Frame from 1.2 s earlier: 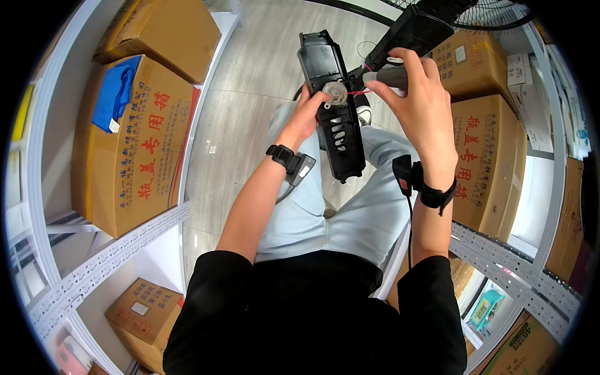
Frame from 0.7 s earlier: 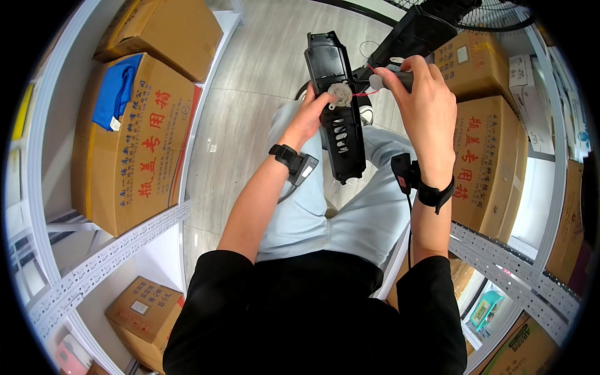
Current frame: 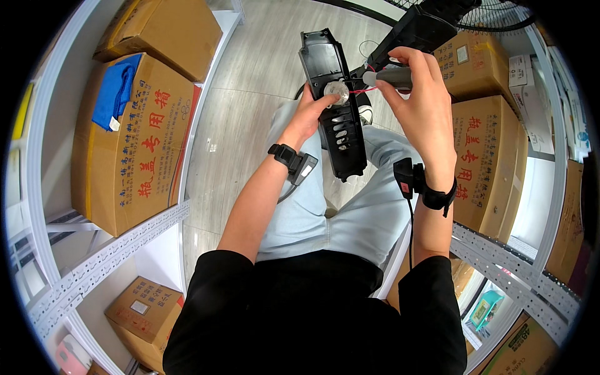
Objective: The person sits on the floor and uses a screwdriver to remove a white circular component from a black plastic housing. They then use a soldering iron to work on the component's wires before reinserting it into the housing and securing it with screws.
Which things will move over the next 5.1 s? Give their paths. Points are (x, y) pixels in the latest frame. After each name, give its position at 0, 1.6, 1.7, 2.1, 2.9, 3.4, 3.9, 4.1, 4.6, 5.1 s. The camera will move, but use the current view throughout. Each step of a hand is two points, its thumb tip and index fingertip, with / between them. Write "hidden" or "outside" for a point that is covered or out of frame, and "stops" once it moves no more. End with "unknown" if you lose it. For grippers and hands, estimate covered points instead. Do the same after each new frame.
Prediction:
gray-handled screwdriver: (370, 79) (370, 76) (370, 76) (370, 76) (386, 85) (382, 88) (421, 116) (367, 96) (342, 92) (354, 69)
left hand: (338, 97)/(327, 78) (338, 96)/(326, 78) (337, 96)/(326, 78) (337, 96)/(326, 78) (336, 92)/(304, 62) (335, 92)/(335, 85) (326, 85)/(334, 88) (325, 86)/(334, 89) (330, 90)/(339, 92) (342, 100)/(340, 78)
right hand: (381, 72)/(396, 59) (382, 77)/(397, 61) (381, 75)/(397, 61) (379, 72)/(400, 56) (410, 82)/(430, 77) (406, 85)/(425, 83) (430, 93)/(448, 92) (360, 104)/(361, 85) (340, 97)/(345, 90) (343, 71)/(353, 74)

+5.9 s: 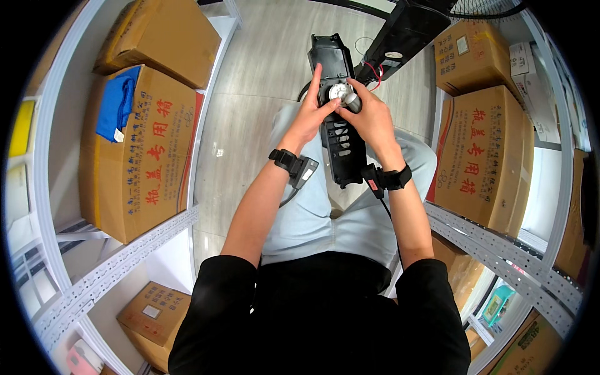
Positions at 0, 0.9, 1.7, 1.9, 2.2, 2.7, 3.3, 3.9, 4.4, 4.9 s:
black plastic housing panel: (339, 112) (326, 106) (301, 91) (236, 87) (138, 131) (119, 158) (112, 169) stops
white round component with red wires: (339, 93) (351, 119) (339, 97) (362, 88) (352, 96) (351, 98) (340, 100) (348, 104) (337, 102) (328, 99)
gray-handled screwdriver: (352, 100) (368, 119) (362, 98) (381, 91) (374, 99) (369, 100) (362, 103) (384, 115) (405, 134) (381, 139)
left hand: (341, 101)/(319, 66) (300, 82)/(283, 72) (298, 100)/(284, 78) (233, 96)/(216, 78) (130, 138)/(132, 133) (113, 164)/(114, 166) (159, 108)/(157, 99) (334, 90)/(351, 88) (330, 87)/(344, 85) (320, 83)/(341, 84)
right hand: (340, 109)/(351, 81) (352, 132)/(352, 111) (342, 110)/(343, 88) (364, 98)/(362, 77) (353, 105)/(352, 85) (352, 110)/(352, 91) (342, 116)/(348, 89) (367, 115)/(377, 97) (437, 136)/(426, 133) (408, 151)/(404, 143)

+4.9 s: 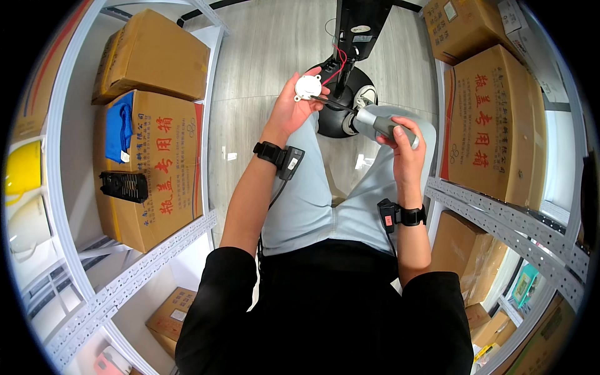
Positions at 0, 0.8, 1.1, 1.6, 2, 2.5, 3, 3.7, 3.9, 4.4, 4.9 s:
gray-handled screwdriver: (366, 119) (350, 134) (350, 135) (350, 134) (349, 133) (349, 132) (348, 129) stops
left hand: (296, 74)/(319, 71) (287, 74)/(311, 72) (286, 74)/(312, 71) (282, 71)/(307, 67) (284, 72)/(309, 67) (288, 73)/(310, 69) stops
right hand: (396, 127)/(392, 118) (360, 153)/(363, 139) (359, 153)/(362, 141) (360, 152)/(364, 141) (358, 151)/(362, 140) (358, 150)/(363, 139) (359, 149)/(366, 134) (358, 146)/(364, 133) (355, 149)/(361, 132) (369, 129)/(371, 128) (366, 135)/(369, 129)

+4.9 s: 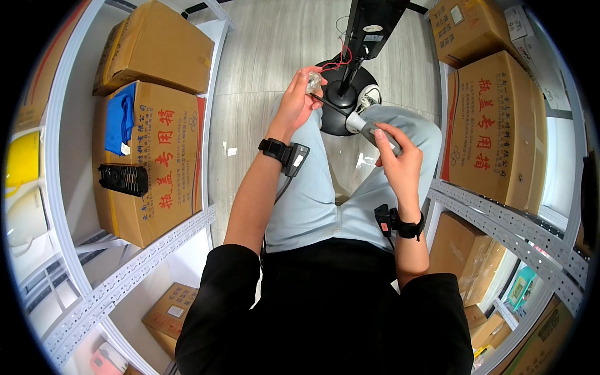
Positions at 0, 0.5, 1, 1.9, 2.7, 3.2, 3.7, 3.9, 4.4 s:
white round component with red wires: (313, 82) (308, 77) (325, 72) (317, 68) (326, 76) (325, 75) stops
gray-handled screwdriver: (356, 123) (397, 162) (415, 170) (412, 156) (428, 149) (423, 148) (414, 135) (408, 132) (402, 129)
left hand: (301, 70)/(320, 69) (274, 60)/(318, 49) (288, 51)/(336, 45) (283, 49)/(330, 43) (283, 49)/(339, 48) (280, 48)/(338, 47) (307, 71)/(333, 44) (309, 71)/(333, 47) (284, 53)/(334, 44)
right hand: (375, 133)/(377, 128) (428, 191)/(431, 170) (439, 201)/(449, 179) (442, 187)/(444, 162) (456, 184)/(460, 162) (453, 177)/(455, 156) (441, 155)/(434, 136) (432, 153)/(429, 135) (417, 156)/(424, 138)

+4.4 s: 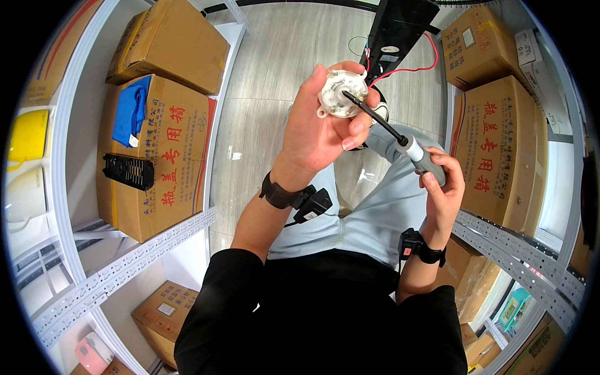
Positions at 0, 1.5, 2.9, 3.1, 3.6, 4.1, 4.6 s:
white round component with red wires: (343, 94) (357, 105) (353, 105) (356, 109) (353, 117) stops
gray-handled screwdriver: (411, 148) (453, 139) (389, 116) (383, 118) (382, 124) (385, 126) (386, 127)
left hand: (311, 66)/(358, 64) (375, 120)/(353, 69) (347, 95)/(369, 89) (345, 96)/(368, 92) (344, 109)/(368, 105) (351, 110)/(369, 109) (348, 106)/(367, 107)
right hand: (423, 175)/(430, 158) (465, 170)/(437, 140) (353, 125)/(373, 102) (348, 126)/(368, 101) (350, 135)/(364, 107) (351, 137)/(366, 110) (350, 139)/(368, 113)

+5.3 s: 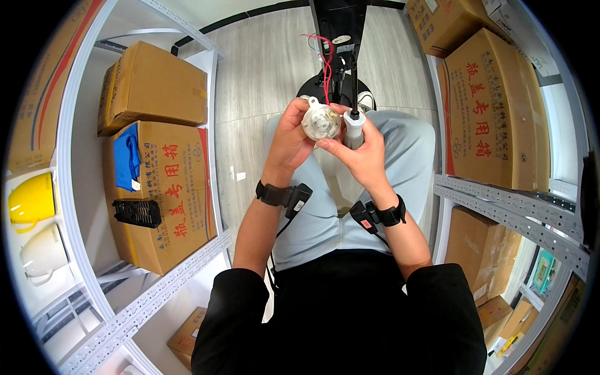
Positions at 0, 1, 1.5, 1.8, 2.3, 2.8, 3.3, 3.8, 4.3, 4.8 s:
left hand: (311, 111)/(314, 106) (314, 111)/(315, 100) (316, 111)/(317, 102) (317, 116)/(311, 101) (320, 122)/(319, 103) (322, 120)/(323, 104) (320, 126)/(321, 106) (315, 121)/(328, 109) (321, 124)/(316, 114) (323, 125)/(315, 116)

